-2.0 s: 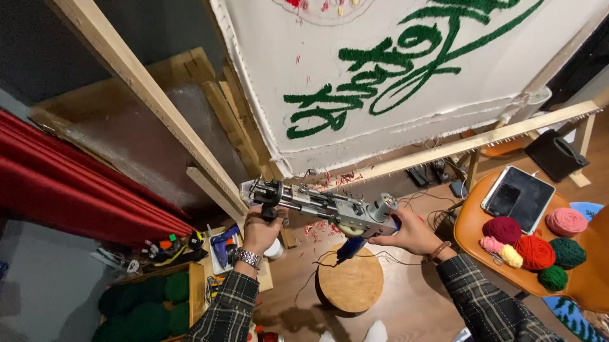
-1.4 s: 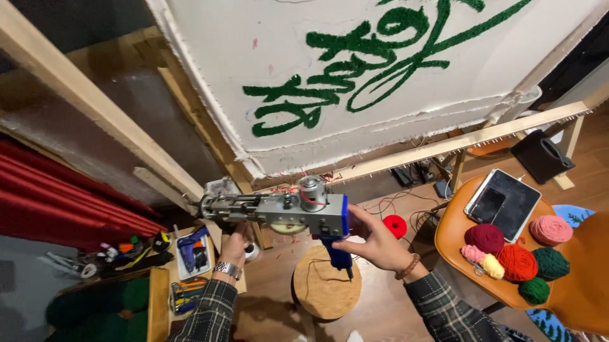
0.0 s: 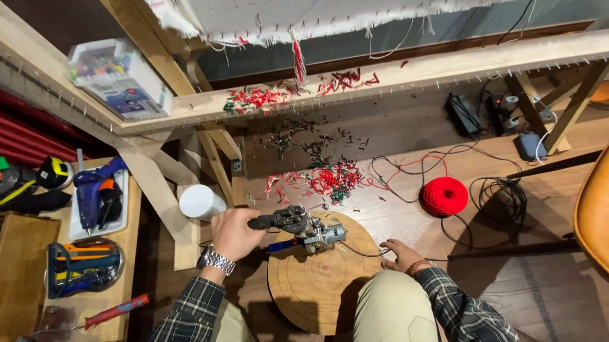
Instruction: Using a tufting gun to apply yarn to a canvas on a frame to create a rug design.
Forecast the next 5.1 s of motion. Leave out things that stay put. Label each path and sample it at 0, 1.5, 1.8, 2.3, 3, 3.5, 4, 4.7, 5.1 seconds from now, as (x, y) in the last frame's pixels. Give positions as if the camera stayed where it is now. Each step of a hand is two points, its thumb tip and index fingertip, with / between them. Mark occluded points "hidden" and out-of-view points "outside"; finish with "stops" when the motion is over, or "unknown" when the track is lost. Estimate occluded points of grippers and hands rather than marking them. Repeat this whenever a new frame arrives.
silver and blue tufting gun: (306, 233) (317, 251) (313, 245) stops
red yarn strand: (325, 181) (328, 178) (323, 175) (297, 163) (290, 162) (303, 166) (316, 163) (308, 165) (330, 155)
left hand: (267, 224)/(265, 215) (299, 249)/(286, 230) (275, 226)/(271, 220) (297, 173)/(296, 147) (291, 162)/(295, 159) (308, 163)/(312, 160) (303, 167)/(306, 162) (317, 165)/(321, 159) (308, 164)/(310, 159)
right hand: (381, 264)/(379, 244) (338, 191)/(334, 180) (333, 180)/(339, 185) (306, 156)/(304, 160) (428, 172)/(437, 168) (354, 167)/(348, 177) (358, 157)/(352, 166) (328, 169)/(327, 151) (381, 141)/(374, 145)

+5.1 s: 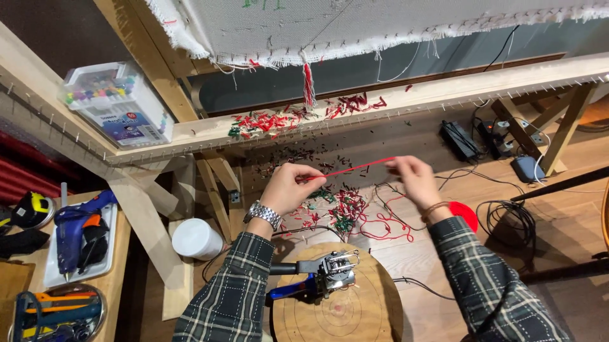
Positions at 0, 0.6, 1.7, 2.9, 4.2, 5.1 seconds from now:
red yarn strand: (350, 169) (331, 174) (352, 177) (428, 192) (367, 249) (359, 249)
wire threader with red and white tassel: (308, 83) (308, 83) (308, 83) hidden (367, 235) (355, 242)
left hand: (323, 181)/(324, 177) (320, 170)/(322, 164) (351, 178)/(353, 171) (349, 3)/outside (376, 246)/(361, 245) (355, 243)/(349, 242)
right hand: (393, 159)/(386, 163) (404, 158)/(409, 141) (351, 180)/(345, 170) (440, 199)/(438, 187) (360, 262)/(354, 257) (354, 260)/(347, 250)

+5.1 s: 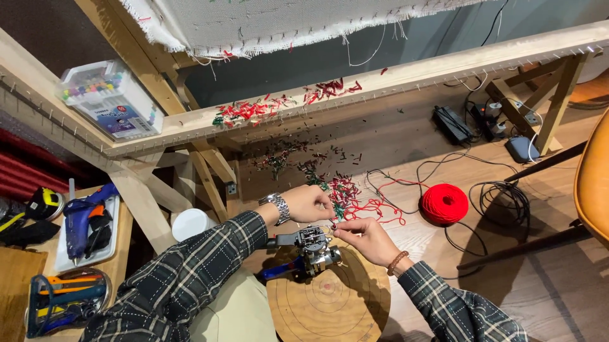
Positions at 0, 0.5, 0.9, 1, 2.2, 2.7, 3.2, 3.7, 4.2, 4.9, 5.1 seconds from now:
red yarn strand: (341, 224) (341, 225) (339, 215) (345, 209) (332, 228) stops
wire threader with red and white tassel: (332, 215) (334, 219) (329, 207) (319, 196) (303, 231) (303, 231) (301, 231) (302, 230) (302, 230) (302, 228) (307, 225)
left hand: (335, 217)/(331, 218) (338, 227)/(333, 222) (333, 198)/(337, 199) (311, 189)/(327, 188) (300, 235)/(306, 232) (303, 237)/(304, 233) (300, 235)/(301, 231) (300, 236)/(300, 230) (299, 235)/(300, 230) (302, 231)/(301, 226) (304, 230)/(304, 222)
right hand: (336, 234)/(330, 226) (335, 234)/(330, 226) (339, 214)/(333, 210) (350, 201)/(343, 197) (336, 229)/(330, 226) (332, 235)/(325, 228) (329, 234)/(323, 228) (327, 235)/(319, 226) (325, 236)/(318, 227) (326, 234)/(319, 224) (327, 231)/(322, 225)

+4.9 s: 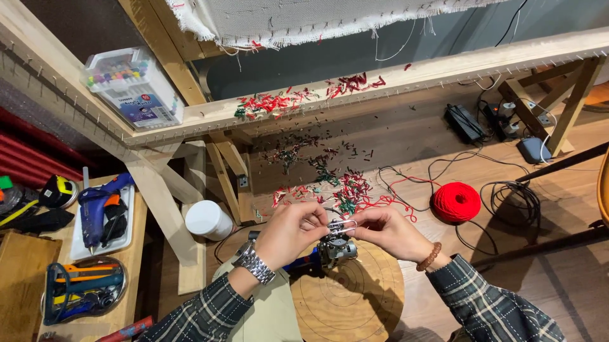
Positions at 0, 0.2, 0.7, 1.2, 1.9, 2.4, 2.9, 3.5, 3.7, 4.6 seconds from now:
red yarn strand: (351, 223) (352, 223) (379, 220) (381, 222) (378, 224) (381, 225) (382, 226) (359, 229) (355, 230) (347, 234)
wire threader with red and white tassel: (329, 227) (334, 224) (354, 220) (358, 224) (356, 228) hidden hidden hidden hidden (320, 236)
left hand: (326, 230)/(325, 224) (329, 229)/(328, 221) (364, 226)/(365, 221) (365, 227)/(369, 225) (369, 231)/(372, 225) (373, 228)/(374, 227) (378, 230)/(377, 228) (356, 245)/(337, 222) (342, 246)/(327, 224) (319, 243)/(318, 235)
right hand: (348, 233)/(341, 223) (350, 230)/(344, 224) (391, 219)/(386, 215) (382, 226)/(374, 219) (385, 222)/(371, 221) (384, 222)/(370, 221) (381, 222)/(369, 218) (370, 224)/(362, 220) (365, 226)/(359, 222) (359, 229)/(350, 225)

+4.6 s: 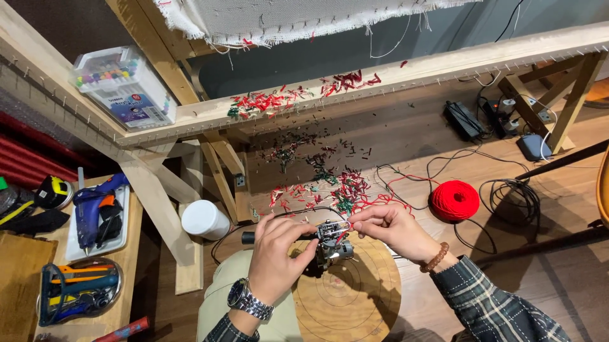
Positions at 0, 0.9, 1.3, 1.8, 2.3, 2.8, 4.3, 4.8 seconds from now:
red yarn strand: (345, 232) (350, 227) (350, 228) (345, 229) (339, 228) (316, 227) (327, 227) (335, 225)
wire threader with red and white tassel: (318, 234) (316, 233) (317, 233) (309, 234) (281, 230) (250, 228) (303, 192) (327, 94)
left hand: (316, 241)/(316, 233) (313, 238)/(313, 235) (312, 238)/(312, 234) (304, 237)/(306, 236) (269, 232)/(270, 226) (237, 226)/(240, 221) (295, 194)/(300, 188) (277, 203)/(277, 199)
right hand: (357, 226)/(348, 222) (361, 221)/(353, 217) (360, 222)/(353, 217) (354, 226)/(345, 222) (349, 233)/(343, 226) (342, 233)/(340, 231) (348, 162)/(344, 157) (382, 11)/(378, 17)

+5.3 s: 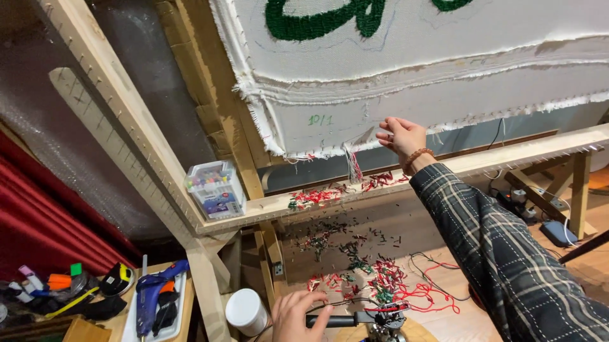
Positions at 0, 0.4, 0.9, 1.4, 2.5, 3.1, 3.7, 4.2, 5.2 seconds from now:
silver and blue tufting gun: (384, 323) (384, 323) (381, 338) (384, 304) (475, 115) outside hidden hidden hidden
red yarn strand: (385, 309) (385, 309) (385, 309) (372, 269) (329, 92) outside outside hidden outside
left hand: (331, 302)/(329, 300) (360, 334)/(348, 301) (349, 329)/(343, 335) (343, 300)/(338, 312) (363, 146)/(360, 154) outside outside unknown
right hand: (388, 119)/(383, 120) (383, 135)/(384, 135) (422, 232)/(419, 234) outside outside/(569, 179) outside unknown

